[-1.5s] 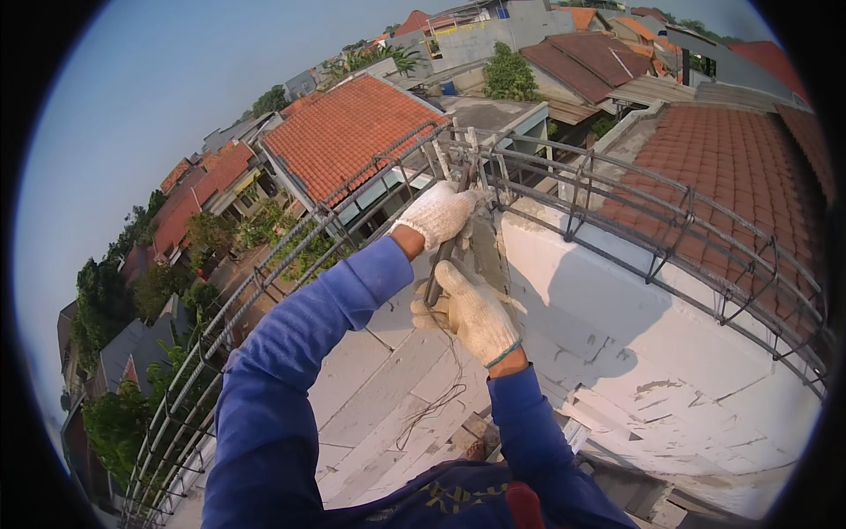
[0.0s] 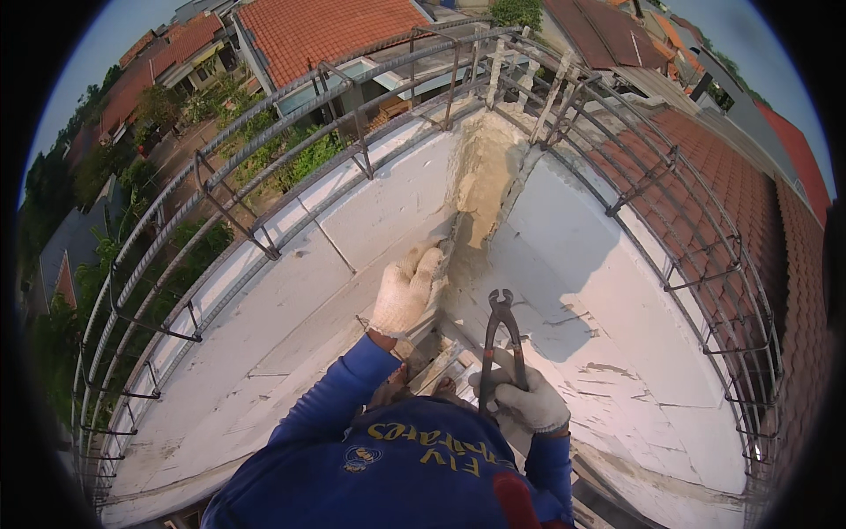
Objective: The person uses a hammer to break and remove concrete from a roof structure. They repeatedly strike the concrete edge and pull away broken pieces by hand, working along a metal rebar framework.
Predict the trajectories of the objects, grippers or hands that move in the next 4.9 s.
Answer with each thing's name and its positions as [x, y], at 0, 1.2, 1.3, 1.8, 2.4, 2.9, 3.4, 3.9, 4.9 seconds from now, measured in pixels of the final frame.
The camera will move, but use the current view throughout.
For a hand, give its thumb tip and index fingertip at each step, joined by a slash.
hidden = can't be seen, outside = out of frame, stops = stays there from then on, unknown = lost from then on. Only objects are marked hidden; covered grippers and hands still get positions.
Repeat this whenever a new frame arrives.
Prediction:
black steel pincers: [502, 346] [784, 359] [764, 369] [752, 383] stops
thin tie wire: hidden [448, 311] [449, 311] [482, 304] [507, 292] [483, 317] [500, 304] [496, 315] [491, 333]
left hand: [435, 255]/[440, 253] [438, 322]/[446, 327] [439, 322]/[446, 327] [477, 313]/[487, 316] [472, 290]/[468, 261] [458, 280]/[465, 273] [476, 310]/[482, 287] [466, 304]/[474, 304] [468, 308]/[470, 304]
right hand: [502, 394]/[489, 361] [803, 329]/[800, 328] [792, 329]/[794, 323] [782, 394]/[802, 386] [503, 310]/[502, 303] [487, 330]/[488, 320] [508, 317]/[504, 306] [492, 324]/[487, 314] [498, 356]/[496, 346]

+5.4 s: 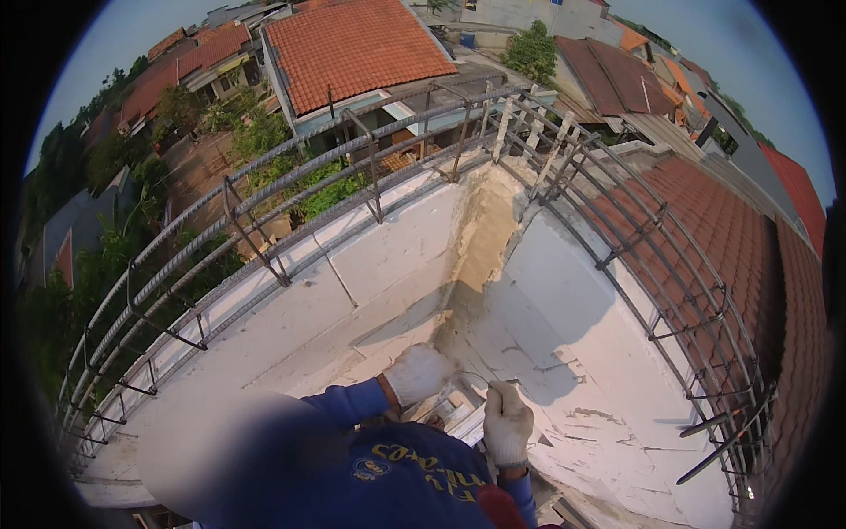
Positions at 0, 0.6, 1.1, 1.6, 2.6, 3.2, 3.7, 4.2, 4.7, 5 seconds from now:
thin tie wire: [486, 382] [501, 380] [503, 370] [582, 332] [626, 147] [713, 127] [763, 120] [530, 87] [530, 93] [520, 97]
left hand: [453, 375]/[456, 365] [464, 375]/[466, 370] [472, 352]/[481, 339] [487, 177]/[479, 152] [506, 106]/[504, 95] [536, 120]/[505, 112] [520, 124]/[514, 114] [523, 124]/[510, 112] [517, 119]/[513, 110] [512, 123]/[506, 112]
right hand: [493, 394]/[496, 385] [512, 388]/[513, 378] [507, 391]/[508, 380] [576, 362]/[587, 341] [639, 198]/[644, 156] [594, 80]/[586, 55] [560, 55]/[540, 50] [558, 81]/[545, 75] [556, 85]/[551, 80] [543, 101]/[542, 91]

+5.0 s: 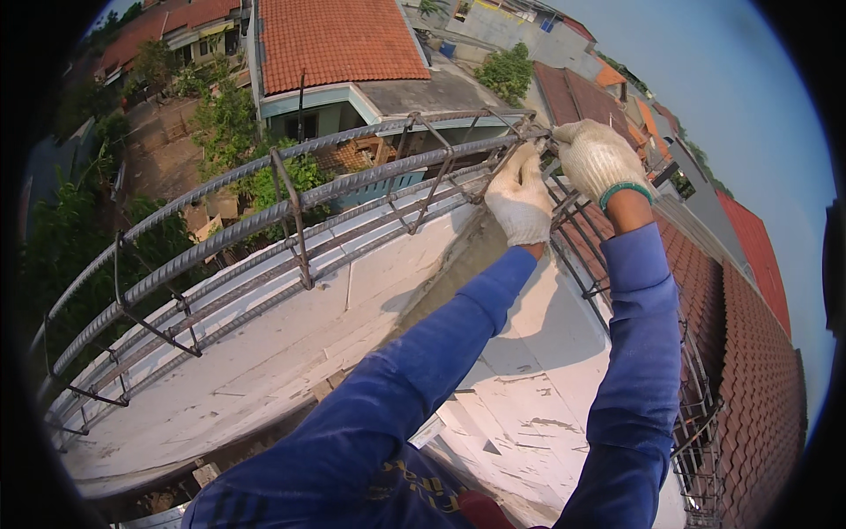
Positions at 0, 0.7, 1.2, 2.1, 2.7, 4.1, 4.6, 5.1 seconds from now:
thin tie wire: [546, 138] [572, 239] [582, 309] [565, 300] [553, 299] [510, 282] [524, 274] [539, 267]
left hand: [534, 159]/[529, 147] [535, 157]/[522, 145] [511, 173]/[519, 160] [585, 117]/[569, 94] [537, 133]/[516, 130] [532, 122]/[518, 125] [548, 111]/[528, 104] [544, 128]/[528, 123]
right hand: [567, 147]/[564, 136] [546, 172]/[549, 159] [525, 178]/[530, 160] [528, 166]/[526, 170] [527, 159]/[524, 162] [514, 172]/[514, 166] [548, 157]/[540, 149] [586, 112]/[572, 114]

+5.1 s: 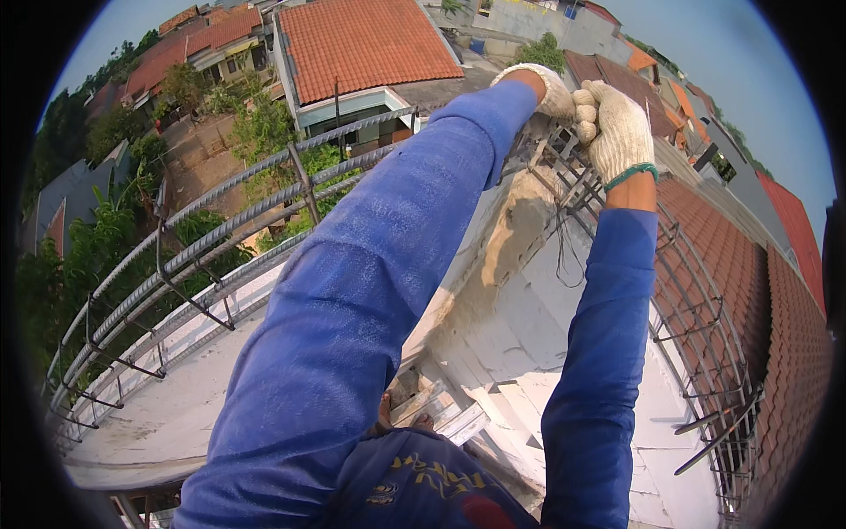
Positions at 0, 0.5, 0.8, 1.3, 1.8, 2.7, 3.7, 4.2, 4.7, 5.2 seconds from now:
thin tie wire: [566, 245] [581, 230] [587, 234] [596, 241] [600, 252] [600, 249] [600, 251] [598, 248] [601, 250] [582, 242]
left hand: [557, 105]/[542, 102] [551, 111]/[541, 115] [549, 114]/[538, 112] [538, 108]/[530, 98] [526, 123]/[533, 105] [548, 103]/[527, 91] [551, 103]/[544, 109] [553, 102]/[544, 111] [553, 101]/[537, 106] [553, 108]/[535, 105]
right hand: [592, 82]/[578, 86] [588, 65]/[573, 73] [589, 70]/[592, 80] [557, 134]/[565, 121] [544, 163]/[548, 137] [556, 153]/[551, 134] [547, 155]/[551, 138] [540, 156]/[545, 138] [535, 152]/[531, 142] [540, 149]/[548, 139]

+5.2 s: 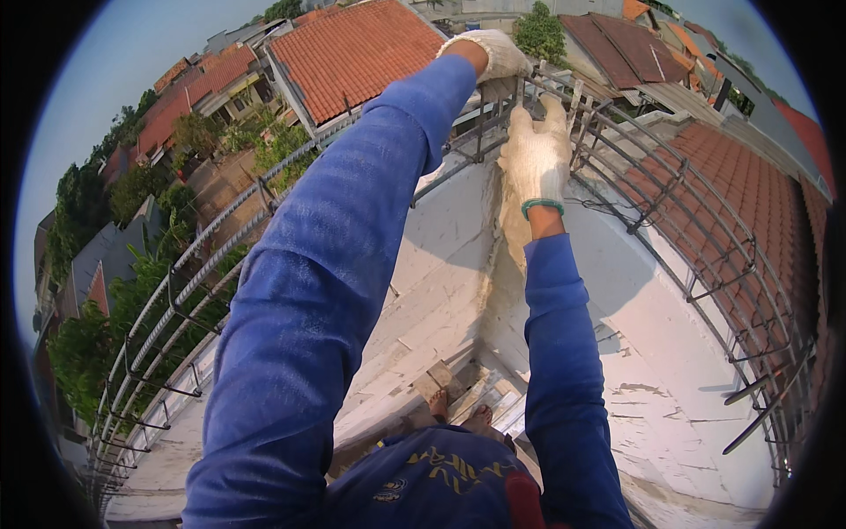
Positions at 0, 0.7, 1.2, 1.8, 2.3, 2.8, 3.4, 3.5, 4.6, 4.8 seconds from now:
black steel pincers: [773, 391] [773, 391] [773, 391] [773, 391] [773, 391] [773, 391] [773, 391] [773, 391] [704, 348] [573, 266]
thin tie wire: [595, 204] [592, 206] [590, 205] [578, 242] [520, 227] [507, 229] [491, 223] [521, 240] [529, 249] [509, 226]
left hand: [528, 71]/[511, 72] [528, 66]/[510, 64] [529, 62]/[517, 52] [531, 65]/[519, 52] [529, 62]/[519, 51] [532, 68]/[515, 57] [515, 68]/[495, 72] [513, 64]/[495, 71] [523, 66]/[502, 73] [532, 64]/[512, 73]
right hand: [521, 115]/[531, 103] [510, 115]/[529, 98] [523, 97]/[533, 94] [522, 115]/[558, 107] [522, 114]/[531, 113] [529, 93]/[513, 98] [624, 325]/[665, 299] [782, 434]/[795, 424] [689, 354]/[662, 345] [565, 288]/[553, 281]

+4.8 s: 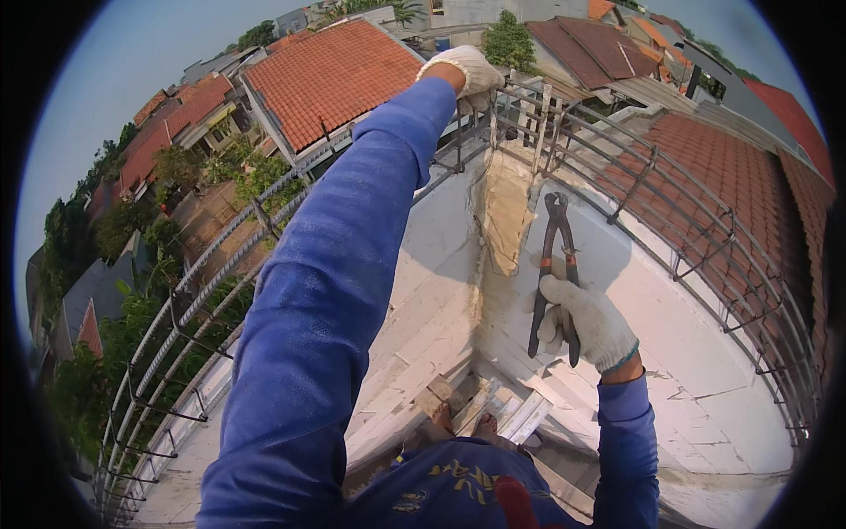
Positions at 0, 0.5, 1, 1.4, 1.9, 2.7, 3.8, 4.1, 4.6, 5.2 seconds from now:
black steel pincers: [556, 262] [512, 155] [522, 156] [503, 163] [511, 164] [518, 163] [522, 153] [504, 162] [521, 164] [511, 163]
thin tie wire: [492, 231] [524, 259] [480, 243] [482, 239] [486, 233] [493, 244] hidden hidden [497, 262] [489, 263]
left hand: [499, 74]/[481, 86] [499, 76]/[482, 83] [497, 74]/[481, 66] [499, 75]/[485, 68] [493, 74]/[481, 65] [496, 77]/[480, 68] [486, 57]/[475, 62] [492, 69]/[478, 74] [496, 72]/[483, 69] [495, 72]/[486, 75]
right hand: [551, 282]/[539, 278] [504, 173]/[499, 186] [507, 168]/[521, 183] [487, 170]/[504, 181] [500, 183]/[498, 188] [527, 191]/[526, 195] [527, 185]/[551, 171] [517, 186]/[508, 193] [535, 163]/[516, 172] [524, 167]/[504, 168]

